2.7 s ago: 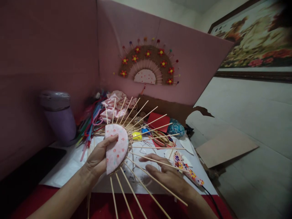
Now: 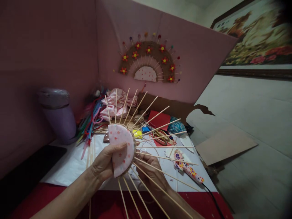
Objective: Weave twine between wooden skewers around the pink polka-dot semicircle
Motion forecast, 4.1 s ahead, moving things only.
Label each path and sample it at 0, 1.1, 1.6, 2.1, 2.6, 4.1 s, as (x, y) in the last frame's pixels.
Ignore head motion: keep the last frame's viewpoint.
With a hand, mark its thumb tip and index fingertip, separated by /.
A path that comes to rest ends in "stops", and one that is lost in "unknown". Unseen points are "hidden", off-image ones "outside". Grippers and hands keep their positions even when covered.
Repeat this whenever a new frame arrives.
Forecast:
twine strand: (136, 165) (139, 166) (138, 166) (139, 167) (137, 164) (142, 165)
left hand: (126, 146)/(129, 143) (130, 149)/(133, 146) (130, 146)/(133, 144) (129, 144)/(136, 145) (130, 145)/(135, 145) (127, 147)/(128, 139)
right hand: (135, 156)/(141, 165) (137, 155)/(139, 161) (138, 156)/(143, 163) (141, 156)/(146, 165) (136, 160)/(136, 163) (149, 155)/(152, 161)

